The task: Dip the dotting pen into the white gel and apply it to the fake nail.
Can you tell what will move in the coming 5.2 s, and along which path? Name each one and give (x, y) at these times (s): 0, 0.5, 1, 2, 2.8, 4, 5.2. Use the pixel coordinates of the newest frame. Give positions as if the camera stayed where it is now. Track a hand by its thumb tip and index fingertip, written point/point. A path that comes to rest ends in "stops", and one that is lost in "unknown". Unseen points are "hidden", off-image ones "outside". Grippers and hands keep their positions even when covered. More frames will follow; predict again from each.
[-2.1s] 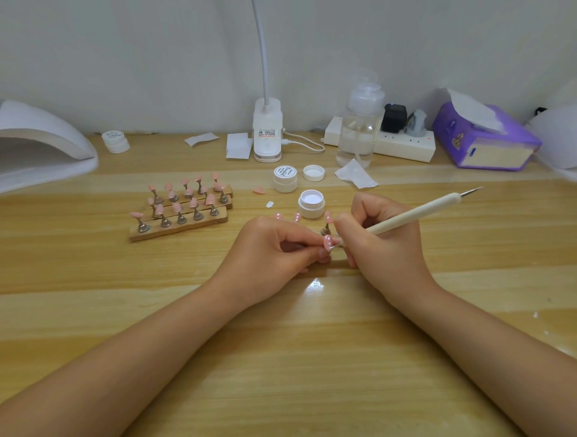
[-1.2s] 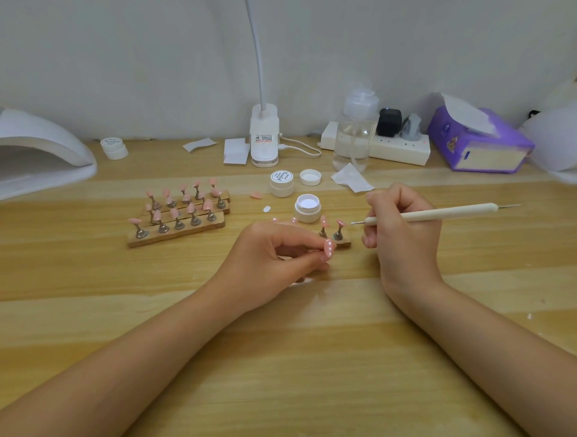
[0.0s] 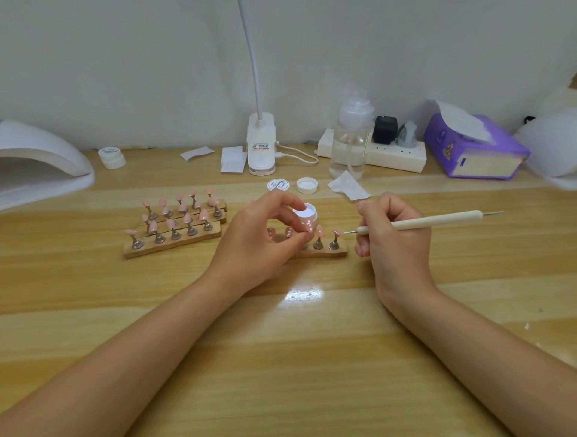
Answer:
white dotting pen: (423, 222) (421, 222) (419, 223) (419, 222) (413, 221) (405, 222) (419, 222)
pink fake nail on metal stand: (308, 226) (308, 231) (307, 231) (302, 232) (293, 235) stops
pink fake nail on metal stand: (320, 233) (320, 233) (320, 233) (320, 233) (320, 233) (305, 231) (291, 208)
left hand: (314, 231)/(310, 209) (310, 238)/(306, 215) (311, 241)/(303, 218) (314, 246)/(305, 216) (310, 249)/(304, 229) (311, 231)/(307, 232) (293, 211)/(297, 199)
right hand: (355, 203)/(374, 226) (353, 203)/(374, 227) (352, 204)/(376, 230) (352, 205)/(373, 227) (348, 200)/(370, 228) (341, 204)/(356, 230) (352, 185)/(366, 223)

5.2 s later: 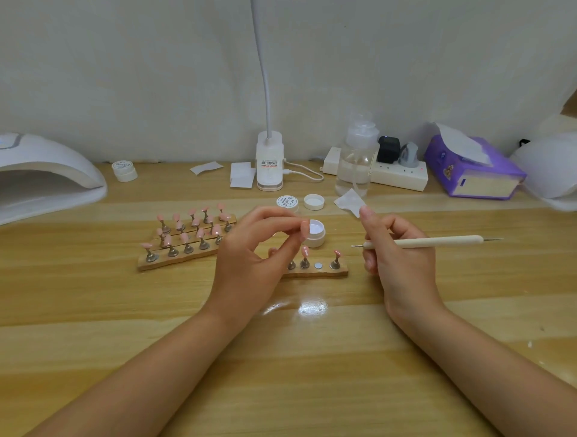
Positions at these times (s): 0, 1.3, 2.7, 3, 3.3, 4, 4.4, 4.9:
white dotting pen: (426, 242) (332, 187) (369, 201) (369, 202) (372, 202) (374, 202) (377, 201) (407, 199)
pink fake nail on metal stand: (305, 227) (302, 225) (305, 227) (305, 227) (304, 227) (304, 227) (305, 226) (347, 267)
left hand: (306, 229)/(311, 219) (305, 228)/(310, 223) (308, 233)/(315, 224) (309, 232)/(314, 225) (308, 232)/(313, 223) (308, 230)/(313, 223) (309, 230)/(314, 223) (347, 271)/(353, 267)
right hand: (362, 205)/(375, 242) (292, 195)/(323, 215) (324, 197)/(343, 217) (326, 198)/(343, 217) (327, 195)/(342, 215) (322, 185)/(339, 210) (329, 180)/(343, 207) (370, 161)/(366, 205)

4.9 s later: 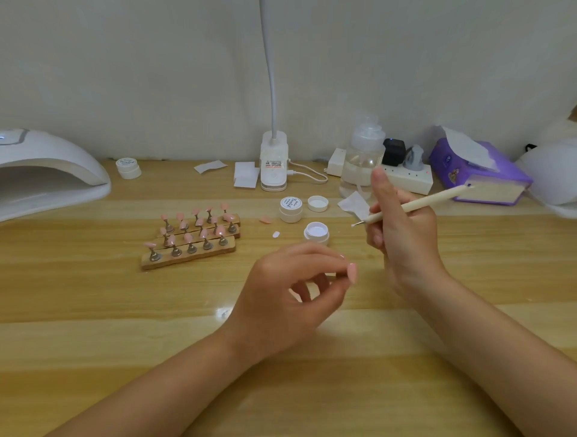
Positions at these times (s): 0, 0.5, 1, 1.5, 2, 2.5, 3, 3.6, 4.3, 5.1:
white dotting pen: (414, 205) (410, 258) (420, 262) (413, 258) (410, 258) (409, 257) (409, 258) (409, 258) (409, 257) (417, 259)
pink fake nail on metal stand: (352, 272) (335, 283) stops
left hand: (351, 275)/(358, 272) (332, 286)/(341, 285) (333, 286)/(342, 282) (334, 288)/(346, 284) (335, 288)/(347, 284) (334, 287)/(350, 283) (334, 287)/(349, 281) (332, 288)/(347, 282) (334, 287)/(349, 283) (335, 287)/(345, 289)
right hand: (377, 166)/(372, 210) (352, 228)/(355, 250) (352, 229)/(363, 264) (342, 248)/(367, 275) (339, 248)/(364, 276) (337, 250)/(360, 274) (338, 249)/(362, 275) (338, 253)/(362, 276) (337, 252)/(360, 276) (340, 231)/(365, 267)

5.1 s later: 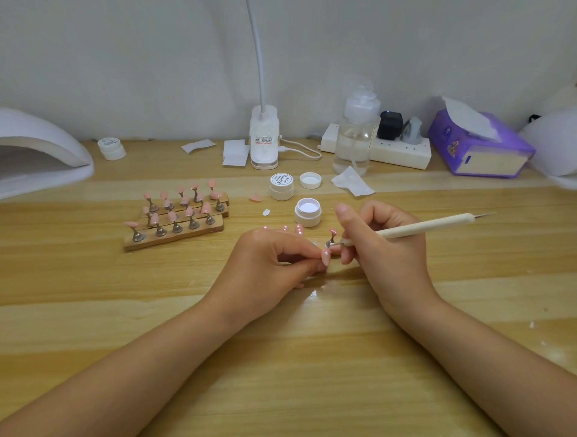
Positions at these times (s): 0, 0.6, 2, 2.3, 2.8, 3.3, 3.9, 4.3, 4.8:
left hand: (326, 263)/(336, 264) (326, 263)/(337, 263) (321, 265)/(337, 258) (321, 264)/(338, 254) (322, 264)/(336, 258) (321, 264)/(336, 256) (323, 264)/(338, 255) (323, 264)/(335, 260) (325, 263)/(341, 251)
right hand: (330, 203)/(356, 239) (331, 206)/(366, 236) (334, 234)/(355, 247) (334, 233)/(361, 243) (334, 234)/(361, 245) (330, 230)/(362, 244) (340, 227)/(366, 242) (344, 225)/(373, 242) (338, 231)/(365, 248)

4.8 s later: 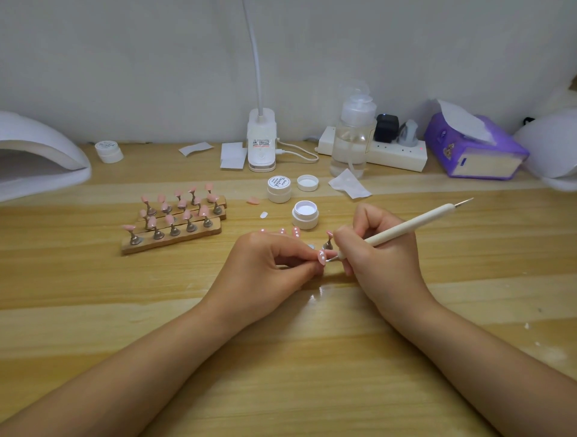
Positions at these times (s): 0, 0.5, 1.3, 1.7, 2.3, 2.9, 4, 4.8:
white dotting pen: (399, 230) (395, 230) (395, 229) (395, 229) (395, 229) (397, 229) (419, 222) (419, 221)
pink fake nail on metal stand: (322, 258) (322, 258) (322, 258) (322, 258) (322, 258) (321, 258) (315, 214) (314, 232)
left hand: (322, 265)/(338, 253) (321, 265)/(336, 254) (321, 264)/(336, 257) (323, 264)/(337, 258) (323, 264)/(337, 255) (321, 264)/(334, 255) (316, 215)/(319, 209) (320, 237)/(321, 210)
right hand: (335, 234)/(361, 250) (330, 235)/(359, 247) (331, 235)/(359, 247) (331, 235)/(358, 249) (330, 234)/(357, 248) (334, 234)/(355, 248) (362, 194)/(380, 220) (360, 194)/(377, 221)

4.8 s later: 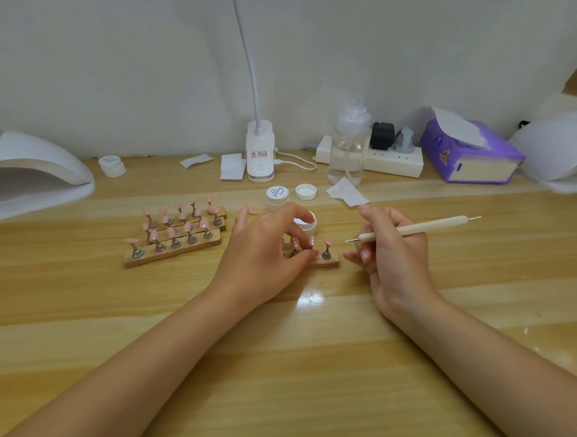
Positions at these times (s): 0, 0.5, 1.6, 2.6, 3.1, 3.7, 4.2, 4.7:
white dotting pen: (414, 229) (411, 229) (372, 225) (388, 193) (368, 183) (344, 187) (340, 188) (346, 188)
pink fake nail on metal stand: (327, 246) (327, 246) (333, 248) (291, 221) (288, 219) stops
left hand: (318, 247)/(317, 221) (321, 252)/(319, 217) (337, 244)/(334, 246) (300, 228)/(303, 219) (302, 224)/(304, 221) (293, 219)/(293, 195) (297, 220)/(299, 201) (296, 220)/(297, 207)
right hand: (355, 203)/(373, 230) (353, 205)/(366, 231) (370, 187)/(347, 193) (353, 200)/(360, 191) (320, 159)/(317, 186) (306, 169)/(320, 205) (302, 173)/(318, 209) (308, 168)/(312, 205)

